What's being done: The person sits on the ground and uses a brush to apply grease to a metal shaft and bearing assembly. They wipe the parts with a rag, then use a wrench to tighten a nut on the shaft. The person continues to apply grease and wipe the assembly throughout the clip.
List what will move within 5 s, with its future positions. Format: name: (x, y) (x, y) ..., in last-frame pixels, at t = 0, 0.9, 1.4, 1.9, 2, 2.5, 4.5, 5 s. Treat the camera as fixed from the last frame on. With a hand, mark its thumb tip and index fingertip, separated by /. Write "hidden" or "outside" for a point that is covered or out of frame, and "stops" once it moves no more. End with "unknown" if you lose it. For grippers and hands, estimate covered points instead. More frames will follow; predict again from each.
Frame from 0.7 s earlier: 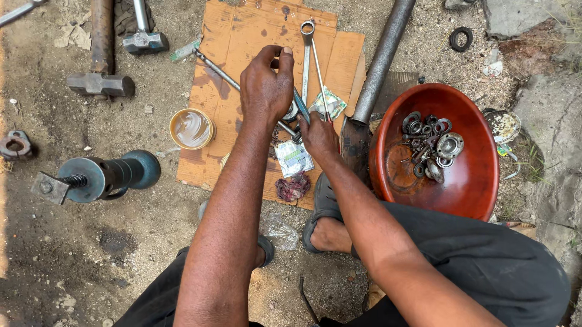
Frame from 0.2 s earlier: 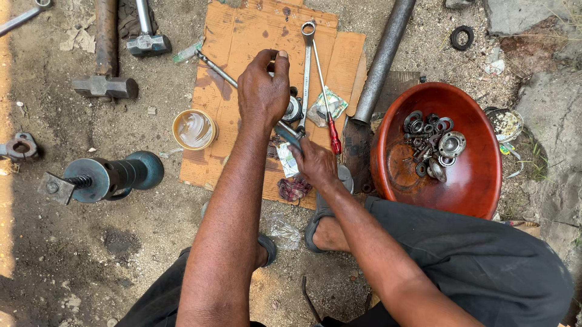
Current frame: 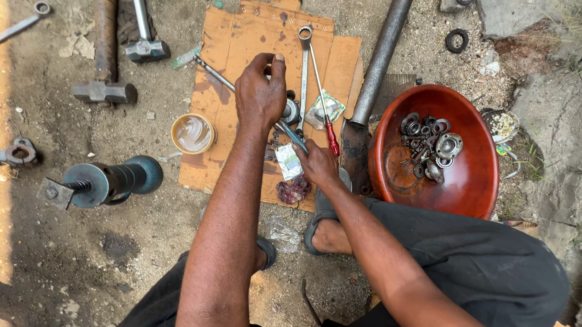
steel spindle shaft with bearing: (287, 110) (281, 114) (263, 124) (261, 127) (260, 127) (260, 118) hidden hidden
short blue-grey metal chisel: (293, 136) (321, 122) stops
left hand: (278, 56)/(273, 59) (251, 68)/(249, 72) (212, 101)/(216, 100) (196, 110)/(208, 109) (206, 106)/(215, 103) (243, 75)/(241, 68) (207, 217)/(194, 196) unknown
right hand: (295, 147)/(307, 151) (331, 147)/(338, 128) (300, 159)/(307, 147) (284, 162)/(291, 145) (271, 160)/(278, 135) (275, 110)/(283, 105) unknown

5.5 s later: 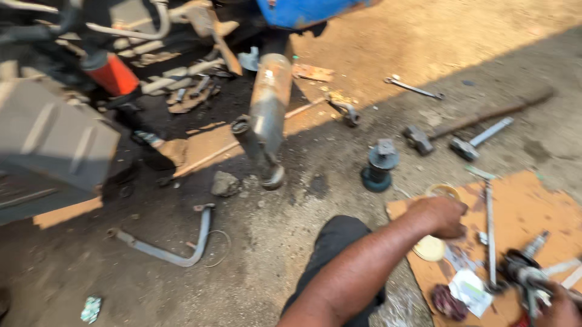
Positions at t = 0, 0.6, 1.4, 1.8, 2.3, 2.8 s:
left hand: (463, 232)/(461, 216) (483, 237)/(484, 217) (482, 245)/(480, 224) (482, 245)/(481, 225) (479, 247)/(476, 227) (476, 246)/(478, 226)

